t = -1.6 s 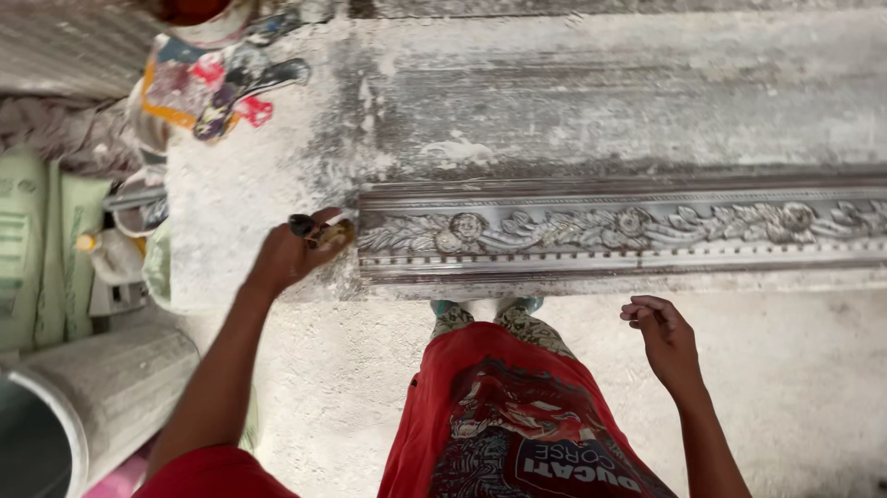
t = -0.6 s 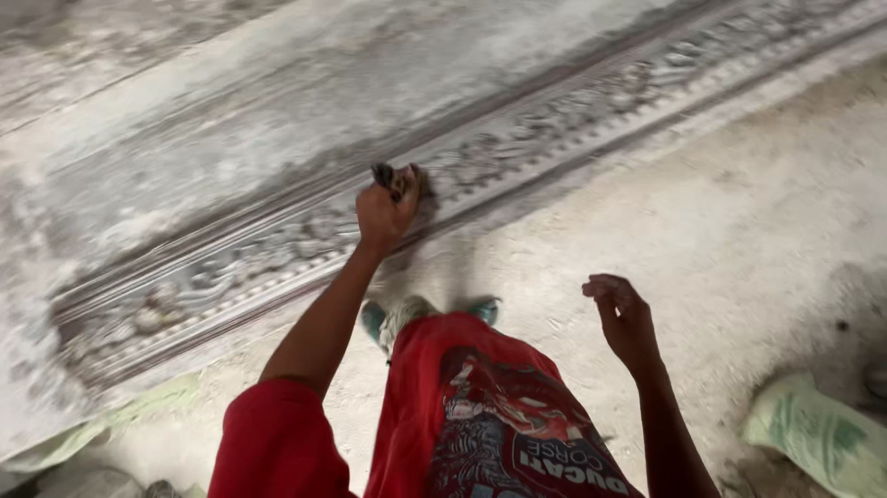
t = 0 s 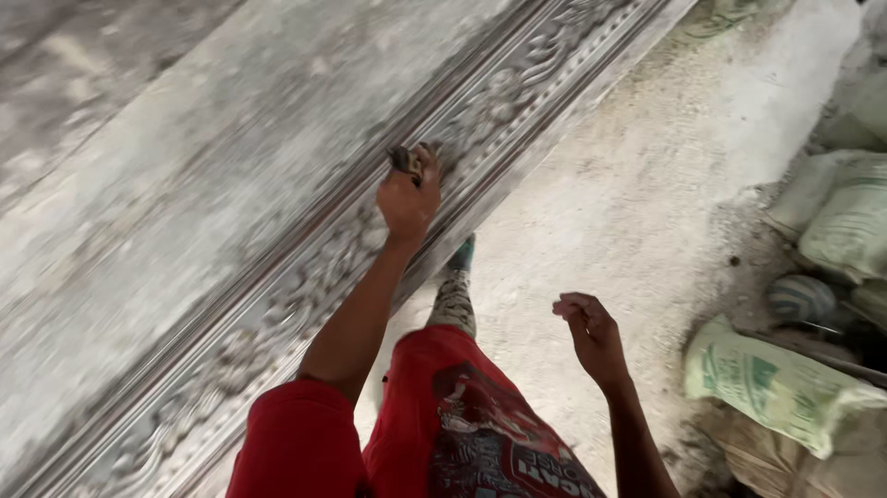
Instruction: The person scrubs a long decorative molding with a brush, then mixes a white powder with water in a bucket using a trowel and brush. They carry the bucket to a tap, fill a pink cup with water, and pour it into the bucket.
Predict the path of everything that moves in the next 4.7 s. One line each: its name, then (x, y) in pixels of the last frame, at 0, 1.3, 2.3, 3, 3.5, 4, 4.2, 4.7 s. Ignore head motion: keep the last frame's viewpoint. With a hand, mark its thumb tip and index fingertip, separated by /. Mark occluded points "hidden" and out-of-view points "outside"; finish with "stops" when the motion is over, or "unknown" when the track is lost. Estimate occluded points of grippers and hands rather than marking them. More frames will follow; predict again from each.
paintbrush with black and orange handle: (414, 165) outside outside outside (599, 11) (538, 50) (553, 68) (447, 154)
left hand: (428, 156)/(422, 175) outside outside outside (601, 13)/outside (555, 51)/(539, 33) (546, 68)/(527, 74) (458, 134)/(456, 155)
right hand: (571, 309)/(564, 298) (807, 3)/(793, 4) outside outside outside outside outside (648, 5)/(630, 16)

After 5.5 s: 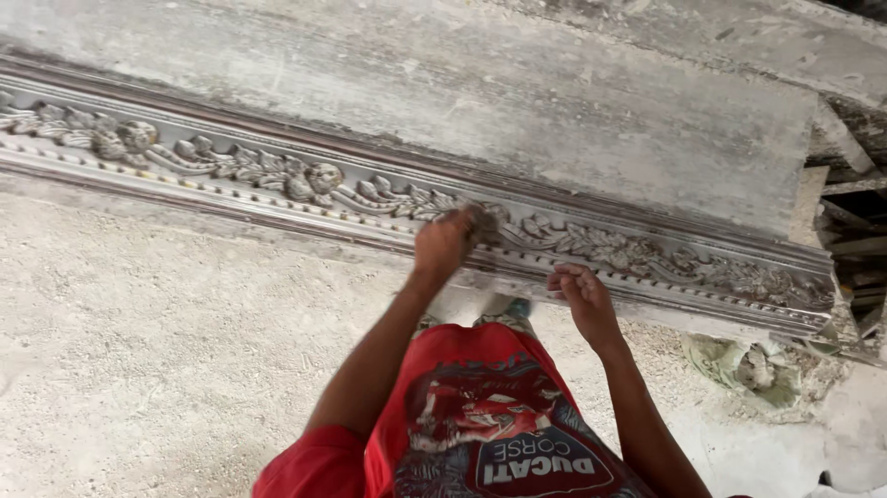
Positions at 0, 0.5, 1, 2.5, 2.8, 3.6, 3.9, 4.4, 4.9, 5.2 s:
paintbrush with black and orange handle: (478, 221) (426, 189) (318, 175) (233, 140) (234, 141) (112, 146) (9, 123) outside (13, 114) outside
left hand: (464, 223)/(457, 209) (437, 199)/(427, 191) (340, 186)/(333, 173) (218, 145)/(204, 123) (221, 142)/(217, 116) (90, 133)/(79, 103) (14, 119)/outside (23, 104)/(9, 83) (6, 111)/(2, 95) outside
right hand: (565, 278)/(556, 270) (527, 244)/(519, 238) (493, 225)/(488, 220) (338, 201)/(339, 198) (293, 193)/(296, 190) (214, 156)/(219, 156) (187, 134)/(192, 134) (144, 136)/(152, 134) (63, 142)/(82, 139) (43, 152)/(61, 149)

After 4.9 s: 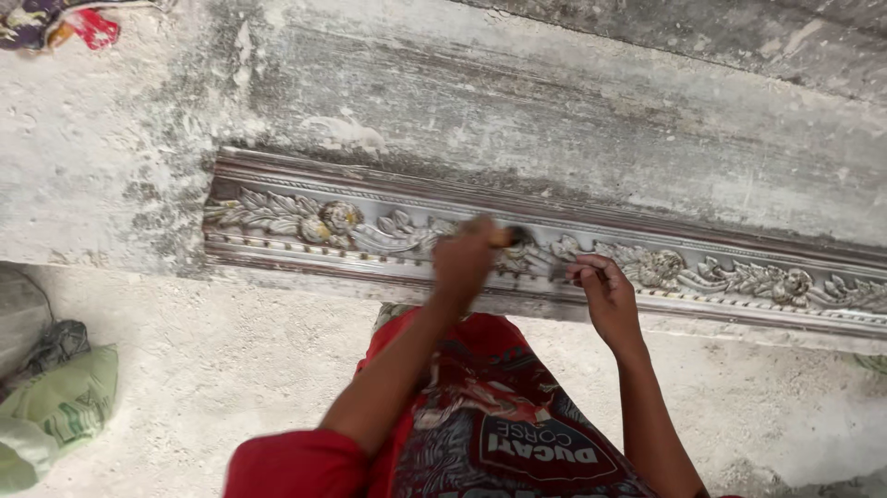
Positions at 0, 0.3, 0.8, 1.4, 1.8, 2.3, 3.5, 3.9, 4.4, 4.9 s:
paintbrush with black and orange handle: (495, 237) (421, 228) (352, 222) (368, 226) (350, 224) (277, 236) (562, 216) (693, 220) (825, 245) outside
left hand: (482, 233)/(485, 220) (429, 227)/(427, 220) (378, 214)/(378, 210) (357, 227)/(353, 197) (327, 229)/(310, 207) (280, 211)/(285, 214) (571, 225)/(556, 222) (699, 239)/(692, 225) (830, 261)/(809, 257) outside
right hand: (586, 270)/(578, 260) (583, 283)/(577, 274) (540, 267)/(533, 257) (513, 259)/(507, 250) (502, 261)/(498, 253) (492, 259)/(488, 248) (620, 390)/(615, 378) (717, 428)/(712, 415) (798, 427)/(795, 417) outside

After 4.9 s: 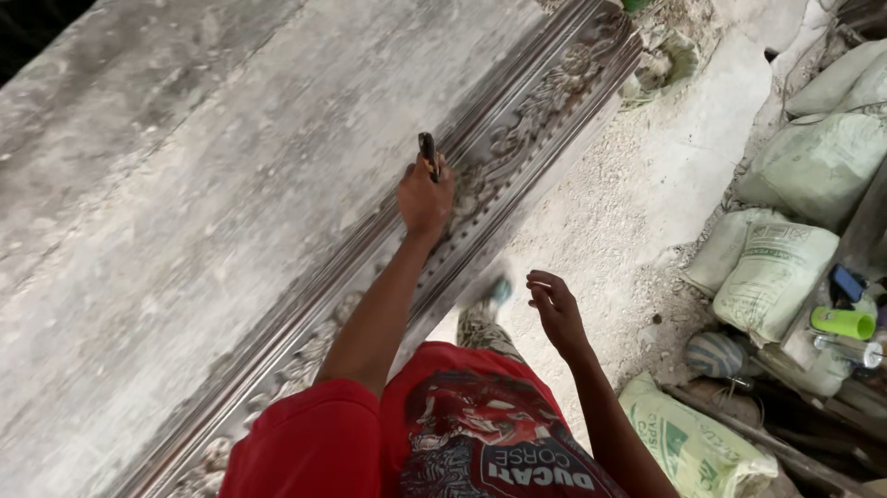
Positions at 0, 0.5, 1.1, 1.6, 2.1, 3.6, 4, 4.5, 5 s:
paintbrush with black and orange handle: (432, 162) (531, 53) (592, 25) (563, 61) (551, 95) (485, 205) (304, 309) (295, 355) (180, 436)
left hand: (441, 161)/(434, 165) (540, 47)/(529, 54) (603, 20)/outside (573, 55)/(563, 31) (553, 80)/(540, 60) (492, 190)/(488, 185) (316, 294)/(312, 312) (306, 350)/(277, 351) (187, 429)/(159, 432)
right hand: (535, 289)/(531, 276) (596, 169)/(593, 158) (636, 164)/(624, 160) (626, 140)/(613, 138) (614, 135)/(600, 134) (559, 162)/(545, 161) (536, 173)/(523, 173) (487, 238)/(479, 232) (399, 328)/(389, 317)

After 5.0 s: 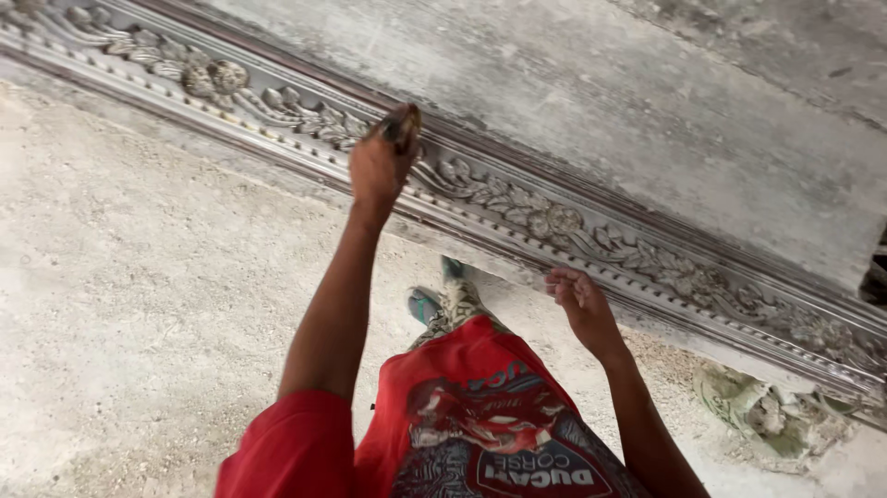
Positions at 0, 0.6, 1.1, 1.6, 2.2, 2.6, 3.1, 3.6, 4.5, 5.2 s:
paintbrush with black and orange handle: (402, 131) (340, 169) (245, 78) (147, 45) outside outside outside outside outside outside
left hand: (411, 135)/(402, 113) (358, 184)/(351, 150) (268, 97)/(249, 61) (188, 67)/(164, 20) (54, 29)/outside outside outside outside outside outside
right hand: (557, 284)/(551, 272) (463, 189)/(459, 181) (395, 145)/(399, 140) (301, 158)/(314, 152) (187, 88)/(204, 82) (80, 10)/(98, 12) outside outside outside/(17, 29) outside

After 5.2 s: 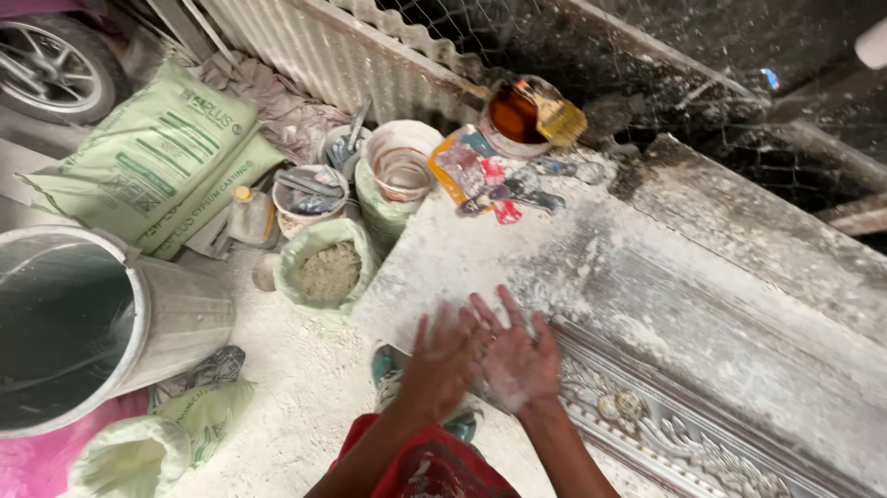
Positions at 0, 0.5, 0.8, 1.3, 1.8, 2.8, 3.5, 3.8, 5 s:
white plastic mixing bucket: (402, 162) (402, 162) (410, 162) (382, 175) (367, 215) (443, 276) stops
small white plaster-coated scoop container: (401, 177) (401, 177) (401, 177) (373, 180) (347, 218) (437, 271) (457, 271) (455, 277) (427, 252)
left hand: (484, 363)/(487, 315) (382, 199)/(384, 208) (403, 182)/(395, 195) (359, 206)/(355, 201) (318, 259)/(324, 252) (427, 278)/(433, 233) (448, 252)/(448, 252) (457, 255)/(458, 245) (423, 219)/(445, 232)
right hand: (537, 317)/(496, 293) (417, 262)/(429, 239) (417, 272)/(434, 243) (419, 257)/(429, 239) (456, 244)/(456, 242) (454, 296)/(477, 259) (487, 261)/(464, 257) (476, 262)/(463, 259) (455, 258)/(470, 239)

